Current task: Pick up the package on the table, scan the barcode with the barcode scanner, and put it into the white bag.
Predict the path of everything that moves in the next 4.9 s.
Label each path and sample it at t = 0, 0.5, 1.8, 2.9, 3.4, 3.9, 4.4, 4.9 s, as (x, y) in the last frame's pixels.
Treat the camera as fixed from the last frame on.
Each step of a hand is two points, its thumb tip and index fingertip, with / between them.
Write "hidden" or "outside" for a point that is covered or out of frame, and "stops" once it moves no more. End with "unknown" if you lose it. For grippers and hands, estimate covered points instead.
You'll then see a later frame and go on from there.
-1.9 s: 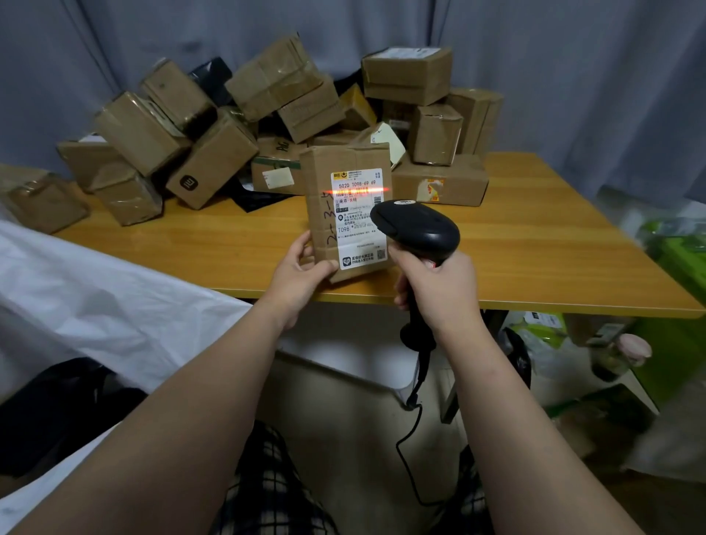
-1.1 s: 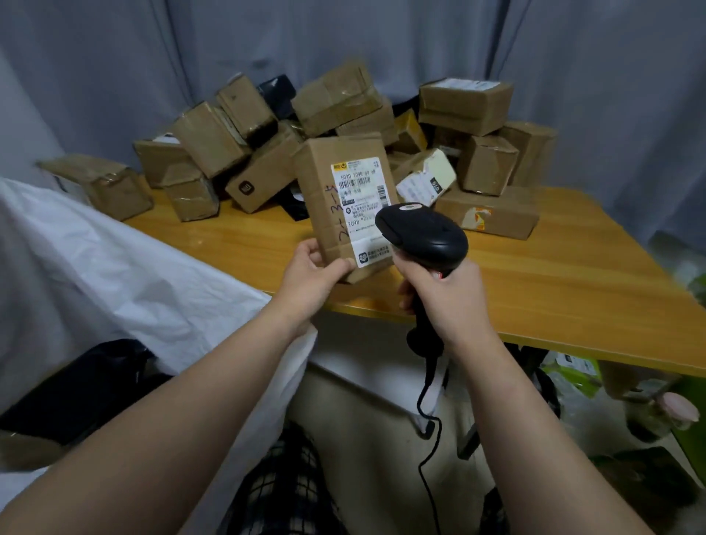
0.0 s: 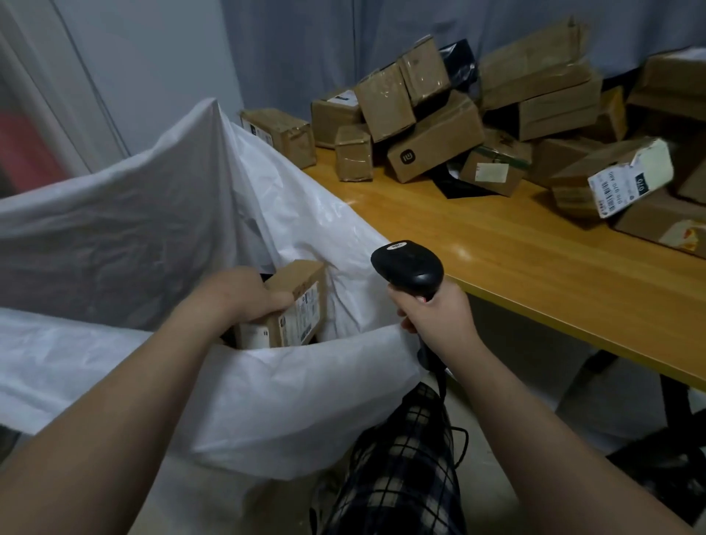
black barcode scanner: (410, 278) (474, 266) outside outside outside outside outside outside
flat cardboard box with yellow-marked label and handwriting: (287, 307) (312, 334) stops
small cardboard box with 070 label: (612, 180) (612, 180) (624, 180) (605, 191) (621, 235) (613, 271) (603, 262) (599, 256)
left hand: (288, 300)/(259, 306) (402, 242)/(393, 230) (632, 191)/(576, 170) (647, 192)/(646, 153) (632, 235)/(585, 217) (630, 270)/(589, 252) (627, 268)/(581, 193) (620, 261)/(573, 191)
right hand: (389, 286)/(398, 281) (448, 273)/(457, 277) outside outside (689, 240)/(698, 238) (699, 267)/outside outside outside

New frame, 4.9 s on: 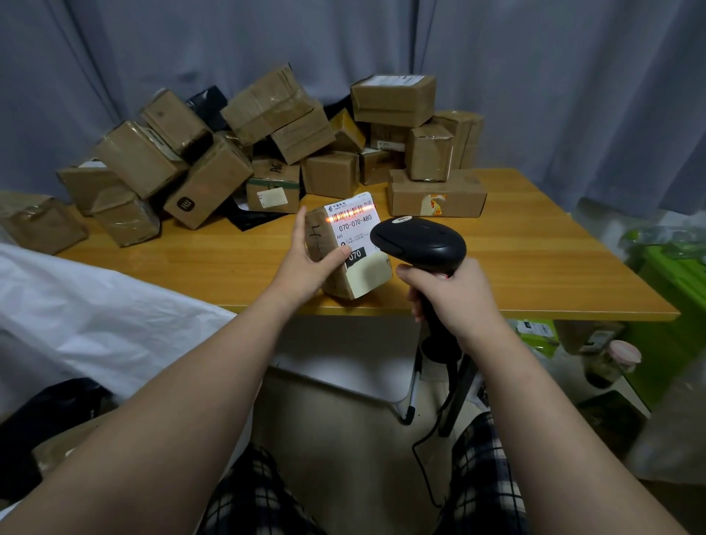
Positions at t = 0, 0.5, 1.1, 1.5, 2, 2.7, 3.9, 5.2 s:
black barcode scanner: (422, 260) (418, 258) (421, 259) (421, 248) (411, 252) (161, 318) (458, 164) (444, 234)
small cardboard box with 070 label: (349, 246) (347, 245) (348, 245) (342, 245) (331, 236) (34, 366) hidden hidden
small taped cardboard box with red-marked label: (429, 152) (429, 152) (429, 152) (429, 152) (429, 152) (429, 152) (429, 152) (353, 223)
left hand: (348, 248)/(303, 203) (349, 246)/(302, 205) (348, 247)/(301, 206) (354, 250)/(302, 199) (339, 245)/(290, 185) (33, 378)/outside (376, 187)/(361, 155) (337, 207)/(315, 201)
right hand: (398, 267)/(405, 283) (396, 269)/(403, 285) (399, 271)/(407, 286) (399, 260)/(409, 272) (387, 263)/(400, 278) (145, 340)/(157, 338) (439, 164)/(442, 171) (420, 228)/(422, 232)

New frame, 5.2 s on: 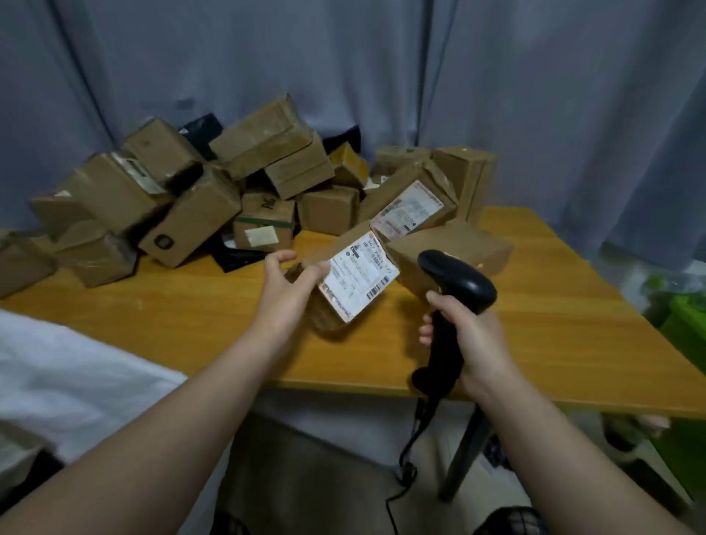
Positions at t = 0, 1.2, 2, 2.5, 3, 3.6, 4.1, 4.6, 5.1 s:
black barcode scanner: (452, 303) (405, 363) (402, 377) (282, 362) (164, 412) (250, 375) (492, 309) (519, 292) (510, 293)
small taped cardboard box with red-marked label: (345, 278) (320, 306) (316, 306) (208, 301) (8, 434) (27, 523) hidden hidden hidden
long cardboard box with 010 label and orange sticker: (452, 249) (452, 249) (452, 249) (452, 249) (452, 249) (452, 249) (452, 249) (454, 259) (410, 275)
left hand: (326, 263)/(302, 253) (328, 363)/(282, 306) (329, 359)/(284, 302) (207, 347)/(166, 300) outside (163, 352)/(164, 323) (406, 290)/(402, 273) (465, 273)/(431, 232) (401, 284)/(382, 262)
right hand: (423, 295)/(425, 297) (373, 362)/(379, 381) (370, 381)/(373, 392) (251, 374)/(253, 380) (140, 433)/(144, 444) (223, 389)/(227, 396) (461, 312)/(467, 329) (487, 294)/(500, 310) (482, 301)/(496, 320)

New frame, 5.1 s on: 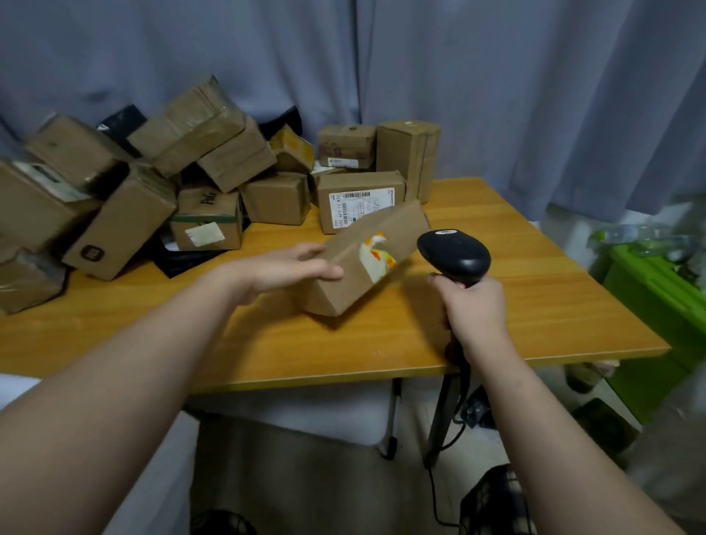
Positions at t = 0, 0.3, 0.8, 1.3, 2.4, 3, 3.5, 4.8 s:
black barcode scanner: (455, 265) (406, 268) (399, 268) (400, 270) (374, 300) (378, 319) (321, 321) (137, 421)
long cardboard box with 010 label and orange sticker: (362, 258) (321, 255) (312, 252) (285, 243) (289, 262) (286, 262) (242, 269) outside
left hand: (347, 270)/(330, 249) (260, 231)/(262, 210) (289, 246)/(253, 216) (279, 242)/(234, 230) (301, 289)/(248, 257) (300, 286)/(246, 257) (261, 291)/(205, 267) outside
right hand: (430, 276)/(444, 293) (384, 280)/(391, 289) (378, 282)/(382, 293) (377, 283)/(383, 288) (343, 305)/(348, 335) (343, 326)/(347, 351) (285, 333)/(287, 350) (145, 451)/(137, 439)

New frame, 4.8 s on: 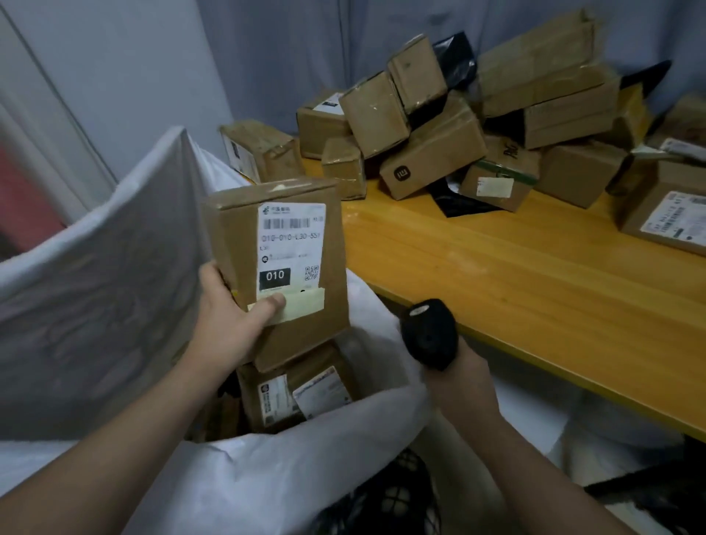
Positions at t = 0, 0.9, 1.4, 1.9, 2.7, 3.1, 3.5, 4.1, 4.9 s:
black barcode scanner: (430, 334) (471, 309) (378, 319) (452, 313) outside outside outside outside outside
long cardboard box with 010 label and orange sticker: (281, 270) (268, 306) (212, 336) (223, 428) stops
rectangular cardboard box with large white label: (667, 210) (667, 210) (667, 210) (667, 210) (667, 210) (664, 224) (656, 266) (655, 302) (702, 315)
left hand: (281, 291)/(235, 260) (271, 323)/(232, 279) (228, 373)/(188, 307) (353, 288)/(327, 240) outside (697, 233)/(700, 186) (667, 284)/(688, 234) outside outside
right hand: (428, 359)/(430, 348) (427, 342)/(444, 352) (366, 351)/(374, 341) (437, 341)/(448, 340) outside outside outside outside outside

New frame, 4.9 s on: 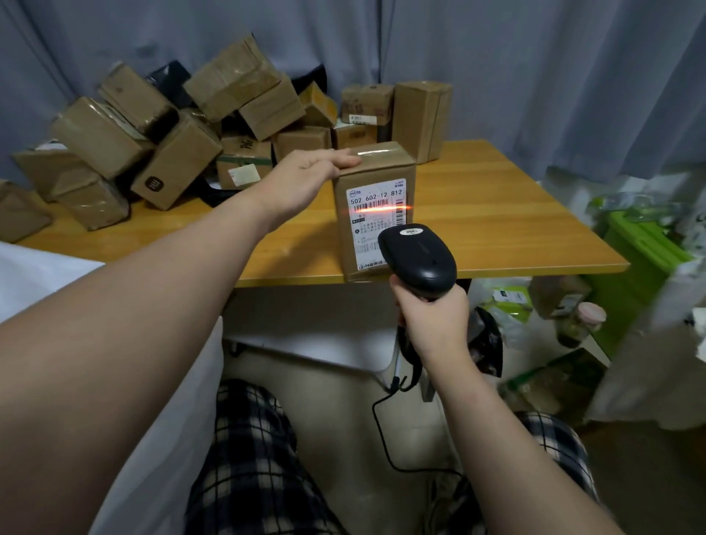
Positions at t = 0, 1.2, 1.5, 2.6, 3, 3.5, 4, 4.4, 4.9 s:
black barcode scanner: (417, 267) (417, 262) (420, 263) (433, 254) (246, 217) (123, 286) (228, 216) (302, 129) (349, 161)
rectangular cardboard box with large white label: (375, 210) (373, 209) (373, 209) (376, 210) (107, 193) (31, 385) hidden hidden hidden
left hand: (336, 166)/(365, 159) (335, 167)/(361, 159) (337, 165)/(362, 157) (373, 194)/(351, 159) (72, 194)/(4, 148) (41, 366)/outside (180, 240)/(150, 206) (254, 167)/(238, 135) (280, 165)/(258, 147)
right hand: (392, 278)/(399, 293) (395, 276)/(403, 286) (398, 278)/(405, 291) (405, 268)/(410, 277) (223, 240)/(229, 244) (131, 313)/(144, 310) (212, 236)/(220, 234) (279, 134)/(282, 134) (328, 150)/(330, 160)

